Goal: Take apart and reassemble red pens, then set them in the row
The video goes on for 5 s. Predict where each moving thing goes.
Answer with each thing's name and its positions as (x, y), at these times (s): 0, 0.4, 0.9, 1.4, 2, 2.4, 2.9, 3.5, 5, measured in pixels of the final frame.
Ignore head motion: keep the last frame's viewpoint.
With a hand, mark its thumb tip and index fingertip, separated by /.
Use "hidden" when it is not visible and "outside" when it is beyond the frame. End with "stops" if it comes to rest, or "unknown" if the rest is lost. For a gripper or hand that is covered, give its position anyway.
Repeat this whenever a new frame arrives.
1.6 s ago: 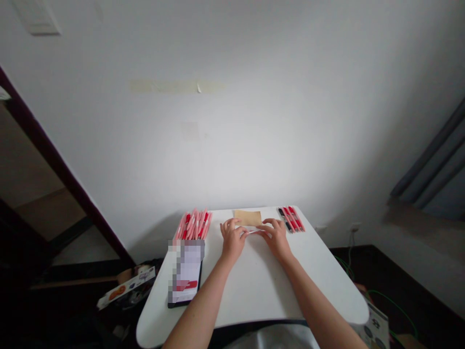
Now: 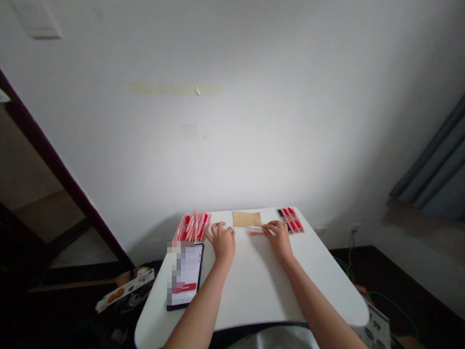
left hand: (233, 234)/(234, 233) (234, 232)/(235, 232) (240, 231)/(241, 231) (241, 232)/(242, 231) (244, 233)/(245, 232) (244, 232)/(245, 232) (238, 231)/(238, 227) (231, 233)/(230, 229) (239, 231)/(239, 228)

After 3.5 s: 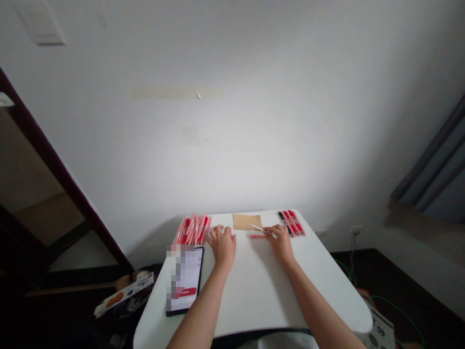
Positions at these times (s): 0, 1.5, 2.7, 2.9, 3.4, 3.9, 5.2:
red pen barrel: (258, 237) (258, 237) (258, 237) (258, 237) (258, 237) (258, 236) (265, 227)
white pen refill: (260, 229) (253, 232) (250, 231) (251, 232) (252, 232) (252, 231) (248, 227)
left hand: (232, 236)/(231, 232) (240, 234)/(240, 231) (251, 237)/(250, 235) (250, 235)/(249, 234) (248, 234)/(247, 233) (247, 234)/(246, 232) (240, 232)/(240, 231)
right hand: (265, 230)/(263, 229) (263, 233)/(261, 232) (258, 237)/(255, 232) (261, 234)/(260, 227) (264, 231)/(262, 231) (265, 231)/(262, 227) (270, 227)/(268, 228)

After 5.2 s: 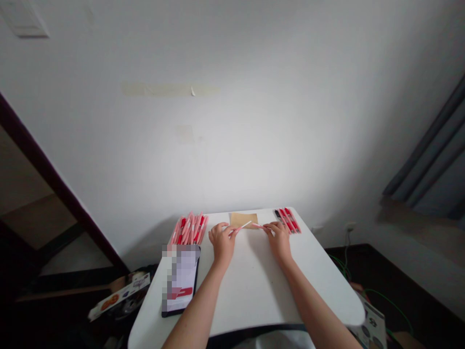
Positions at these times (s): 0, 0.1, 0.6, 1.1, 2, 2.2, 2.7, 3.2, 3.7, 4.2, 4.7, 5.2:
red pen barrel: (261, 226) (261, 226) (261, 226) (260, 226) (252, 230) stops

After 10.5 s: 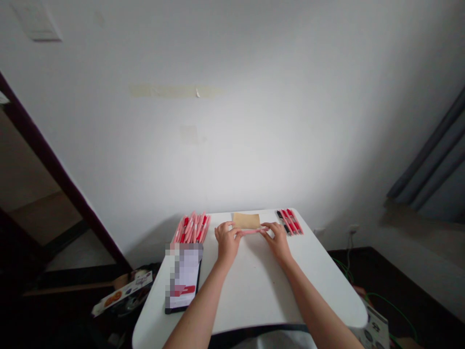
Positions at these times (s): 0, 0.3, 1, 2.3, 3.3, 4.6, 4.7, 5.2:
red pen barrel: (252, 231) (252, 231) (252, 231) (275, 233) (275, 233) (274, 232) stops
left hand: (241, 233)/(242, 232) (243, 233)/(242, 234) (242, 232)/(242, 231) (250, 243)/(250, 237) (250, 245)/(250, 238) (247, 242)/(248, 235) (247, 242)/(247, 234) (247, 241)/(245, 231)
right hand: (261, 230)/(261, 227) (262, 230)/(261, 230) (262, 229)/(261, 227) (287, 219)/(284, 228) (287, 219)/(284, 229) (285, 218)/(278, 221) stops

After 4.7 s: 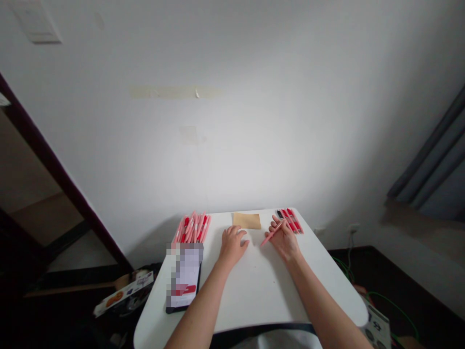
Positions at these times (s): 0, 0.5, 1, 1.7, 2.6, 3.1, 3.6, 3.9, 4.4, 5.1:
brown paper sheet: (246, 221) (247, 223) (251, 227) (257, 234) (259, 238) stops

